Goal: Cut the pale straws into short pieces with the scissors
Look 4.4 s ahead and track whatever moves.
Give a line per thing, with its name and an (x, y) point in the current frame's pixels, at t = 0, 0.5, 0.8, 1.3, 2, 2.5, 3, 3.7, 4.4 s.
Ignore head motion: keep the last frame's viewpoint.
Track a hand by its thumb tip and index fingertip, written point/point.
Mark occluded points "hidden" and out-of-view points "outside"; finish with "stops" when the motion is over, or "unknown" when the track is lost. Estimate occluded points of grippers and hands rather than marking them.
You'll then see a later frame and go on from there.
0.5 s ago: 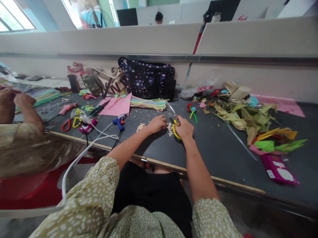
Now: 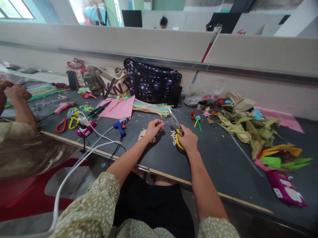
yellow and red handled scissors: (178, 128) (175, 129) (173, 131) (171, 132) (170, 132) (170, 133) (170, 134) (172, 132) (173, 130)
short pale straw piece: (163, 123) (158, 118) (156, 117) (154, 116) (153, 116) (153, 116) (154, 116) stops
left hand: (164, 124)/(164, 124) (157, 119)/(158, 117) (156, 119)/(156, 116) (154, 117)/(152, 116) stops
right hand: (179, 133)/(180, 126) (176, 135)/(176, 127) (174, 137)/(173, 128) (172, 139)/(171, 129) (171, 138)/(170, 129) (171, 138)/(170, 129) (171, 138)/(170, 130) (173, 137)/(173, 130) (174, 137)/(173, 129)

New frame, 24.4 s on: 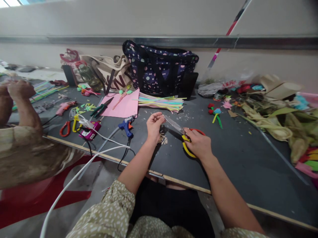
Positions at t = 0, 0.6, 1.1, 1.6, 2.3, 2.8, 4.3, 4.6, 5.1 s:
yellow and red handled scissors: (183, 133) (183, 133) (185, 132) (184, 133) (184, 134) (189, 129) (202, 123) stops
left hand: (165, 117)/(161, 114) (166, 118)/(163, 115) (165, 117)/(163, 114) (166, 117)/(164, 114) (167, 117)/(165, 115) (165, 116)/(163, 115) (182, 131)/(181, 131) (187, 136)/(186, 135) (188, 136)/(187, 136)
right hand: (186, 137)/(184, 130) (186, 138)/(184, 129) (187, 139)/(184, 131) (186, 139)/(183, 133) (187, 139)/(184, 133) (189, 136)/(189, 129) (201, 129)/(202, 122) stops

